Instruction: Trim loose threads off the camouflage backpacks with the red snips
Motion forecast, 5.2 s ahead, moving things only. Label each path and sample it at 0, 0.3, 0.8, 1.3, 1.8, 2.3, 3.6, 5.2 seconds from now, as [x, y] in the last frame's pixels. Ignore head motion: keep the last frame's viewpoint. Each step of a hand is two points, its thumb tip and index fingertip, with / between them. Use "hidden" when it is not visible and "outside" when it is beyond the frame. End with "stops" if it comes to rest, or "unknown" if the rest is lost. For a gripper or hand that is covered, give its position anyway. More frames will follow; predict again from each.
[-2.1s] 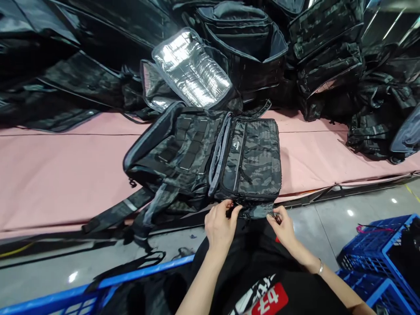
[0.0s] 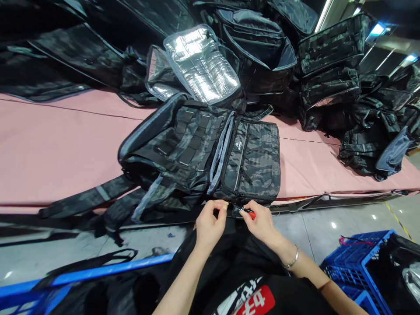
camouflage backpack: [202, 157] [203, 155] [204, 152] [198, 161] [188, 168] [187, 166] [191, 139] [221, 144]
red thread snips: [248, 213] [257, 233] [272, 218] [254, 240] [242, 251] [249, 235] [293, 141] [292, 166]
left hand: [224, 207]/[223, 209] [217, 210]/[221, 219] [240, 203]/[233, 211] [204, 206]/[202, 196] [203, 209]/[205, 206] [169, 244]/[165, 241] [193, 211]/[196, 194] outside/[7, 289]
right hand: [243, 212]/[243, 212] [250, 236]/[250, 228] [265, 217]/[266, 212] [240, 246]/[247, 242] [243, 251]/[239, 248] [242, 237]/[244, 235] [287, 131]/[287, 144] [284, 162]/[287, 148]

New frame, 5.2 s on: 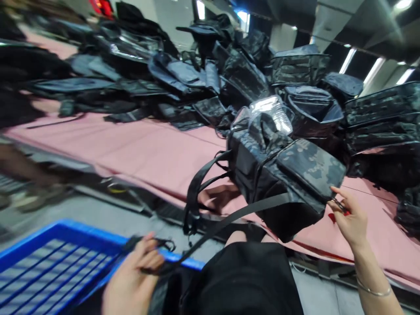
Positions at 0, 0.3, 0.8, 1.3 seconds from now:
camouflage backpack: [279, 175] [277, 173] [271, 167] [271, 165]
red thread snips: [337, 208] [315, 247] [282, 257] [342, 207]
left hand: [148, 237]/[154, 236] [237, 246]/[240, 243] [258, 257]/[259, 256] [273, 262]/[274, 260]
right hand: [329, 202]/[333, 189] [310, 245]/[307, 231] [275, 263]/[276, 257] [327, 207]/[335, 191]

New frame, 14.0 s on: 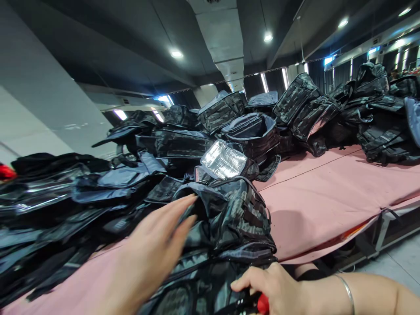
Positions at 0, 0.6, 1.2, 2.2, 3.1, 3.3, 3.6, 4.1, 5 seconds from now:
camouflage backpack: [220, 254] [225, 259] [235, 255] [226, 270] [234, 259] [234, 258] [233, 254] [237, 263] [236, 261]
red thread snips: [253, 305] [271, 223] [265, 203] [279, 263] [283, 254] [283, 251] [283, 232] [273, 251] [272, 239]
left hand: [208, 217]/[210, 193] [214, 209]/[211, 210] [228, 209]/[223, 211] [220, 193]/[220, 189] [244, 239]/[245, 242] [244, 239]/[244, 244] [234, 232]/[234, 234] [241, 246]/[244, 244] [242, 241]/[246, 244]
right hand: outside/[228, 289] [260, 226]/[261, 219] [256, 206]/[260, 205] [267, 287]/[270, 271] [272, 275]/[274, 261] [274, 269]/[274, 250] [274, 241]/[273, 229] [265, 268]/[264, 256] [266, 246]/[271, 239]

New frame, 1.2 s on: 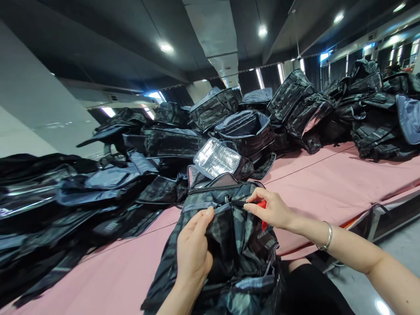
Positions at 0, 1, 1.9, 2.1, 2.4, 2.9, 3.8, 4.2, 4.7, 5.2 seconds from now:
camouflage backpack: [223, 258] [215, 273] [224, 261] [223, 260] [222, 256] [226, 265] [225, 263] [227, 266] [214, 267] [200, 298]
red thread snips: [255, 204] [269, 263] [273, 254] [273, 251] [273, 233] [263, 252] [262, 239] [252, 240] [283, 240] [268, 261]
left hand: [216, 212]/[212, 214] [210, 194]/[210, 190] [234, 240]/[235, 243] [233, 240]/[234, 245] [223, 234]/[225, 235] [230, 247]/[234, 245] [232, 243]/[236, 245] [235, 244]/[239, 245] [190, 265]/[198, 238] [176, 266]/[186, 269]
right hand: [246, 207]/[250, 206] [256, 288]/[260, 271] [261, 276]/[264, 261] [263, 269]/[264, 250] [263, 242]/[263, 229] [254, 269]/[254, 257] [256, 246]/[261, 240] [252, 248]/[257, 239] [271, 240]/[271, 240] [253, 272]/[250, 256]

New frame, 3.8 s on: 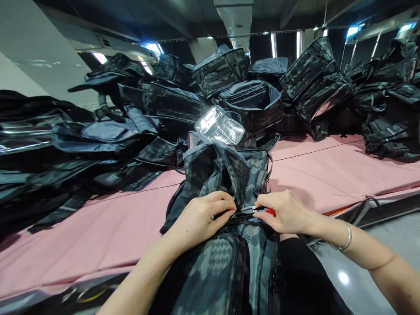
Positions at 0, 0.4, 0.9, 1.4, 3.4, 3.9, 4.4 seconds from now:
camouflage backpack: [224, 226] [226, 228] [214, 228] [198, 251] [207, 188] [226, 191] [238, 192]
red thread snips: [262, 211] [253, 210] [283, 215] [266, 231] [296, 206] [298, 194] [253, 173]
left hand: [232, 209]/[236, 212] [236, 211]/[239, 213] [190, 222]/[198, 199] [176, 221]/[185, 226] [149, 142]/[140, 158] [191, 143]/[181, 153] [220, 145]/[210, 153]
right hand: [256, 216]/[262, 211] [252, 217]/[258, 210] [273, 213]/[271, 213] [250, 238]/[249, 224] [291, 196]/[291, 202] [294, 193]/[295, 187] [249, 175]/[252, 170]

